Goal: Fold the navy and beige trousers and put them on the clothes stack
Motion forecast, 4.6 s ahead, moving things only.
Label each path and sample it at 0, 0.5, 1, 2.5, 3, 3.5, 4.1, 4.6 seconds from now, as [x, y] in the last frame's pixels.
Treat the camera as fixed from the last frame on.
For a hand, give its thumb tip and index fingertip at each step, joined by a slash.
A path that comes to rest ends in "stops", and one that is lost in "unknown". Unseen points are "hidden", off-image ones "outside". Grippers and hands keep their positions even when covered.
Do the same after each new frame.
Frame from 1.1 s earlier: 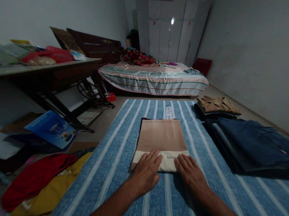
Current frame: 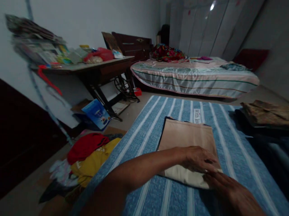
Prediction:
navy and beige shirt: [188, 149] [188, 150] [186, 136] [184, 128] [186, 127] [185, 128] [186, 128] [184, 130]
left hand: [217, 174]/[218, 169] [182, 148]/[184, 146] [159, 137]/[170, 138] [169, 120]/[166, 116] [169, 119]/[165, 113] [168, 120]/[165, 113] [183, 123]/[181, 116] [184, 126]/[179, 119]
right hand: [218, 186]/[203, 178] [217, 181]/[204, 178] [209, 150]/[213, 158] [209, 120]/[212, 118] [209, 130]/[214, 121] [209, 132]/[214, 123] [193, 127]/[196, 120] [189, 130]/[193, 123]

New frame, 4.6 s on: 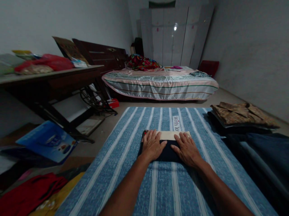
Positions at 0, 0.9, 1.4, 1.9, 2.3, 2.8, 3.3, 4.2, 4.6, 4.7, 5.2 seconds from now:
navy and beige shirt: [167, 146] [168, 146] [170, 144] outside outside outside outside outside outside outside outside
left hand: [166, 142]/[160, 133] [150, 131]/[147, 131] [147, 128]/[145, 126] outside outside outside outside outside outside outside outside
right hand: [172, 146]/[175, 136] [185, 134]/[189, 134] [189, 130]/[198, 131] outside outside [171, 183]/[170, 173] [149, 189]/[156, 181] outside outside outside/[213, 214] [209, 204]/[210, 208]

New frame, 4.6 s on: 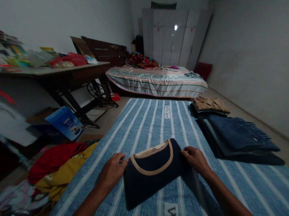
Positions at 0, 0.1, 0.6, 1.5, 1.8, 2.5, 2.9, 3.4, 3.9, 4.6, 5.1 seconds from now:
navy and beige shirt: [154, 171] [152, 169] [151, 167] [153, 167] [153, 168] [156, 170] [155, 170] [157, 169] [158, 169] stops
right hand: [182, 150]/[182, 153] [177, 148]/[177, 149] [176, 145]/[177, 149] [176, 145]/[177, 150] [176, 146]/[176, 149] [176, 149]/[178, 154] [175, 150]/[180, 156] [179, 152]/[185, 159] [180, 155]/[187, 161] [183, 158]/[190, 166] [183, 159]/[190, 167]

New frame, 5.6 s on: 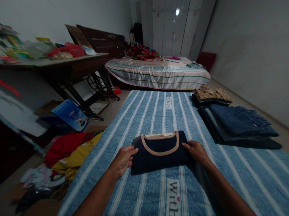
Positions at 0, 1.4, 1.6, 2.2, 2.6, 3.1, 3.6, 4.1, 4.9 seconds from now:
left hand: [141, 150]/[138, 151] [141, 148]/[138, 149] [141, 148]/[139, 149] [142, 147]/[138, 150] [141, 147]/[138, 150] [140, 139]/[139, 143] [140, 137]/[138, 140] [138, 133]/[137, 140] [140, 137]/[138, 138]
right hand: [183, 143]/[189, 150] [182, 151]/[186, 153] stops

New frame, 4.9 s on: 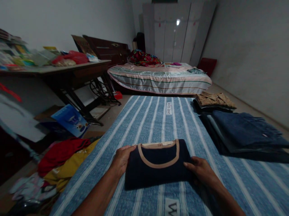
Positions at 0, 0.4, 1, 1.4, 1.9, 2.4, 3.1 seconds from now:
left hand: [138, 146]/[135, 148] [138, 159]/[140, 158] [140, 163]/[140, 160] [140, 163]/[140, 159] [139, 161]/[139, 158] [138, 160]/[137, 160] [139, 161]/[138, 161]
right hand: [183, 162]/[188, 167] [183, 162]/[189, 166] [185, 162]/[189, 166] [186, 162]/[190, 167] [187, 166]/[191, 171] [186, 165]/[186, 163] [168, 168]/[169, 169]

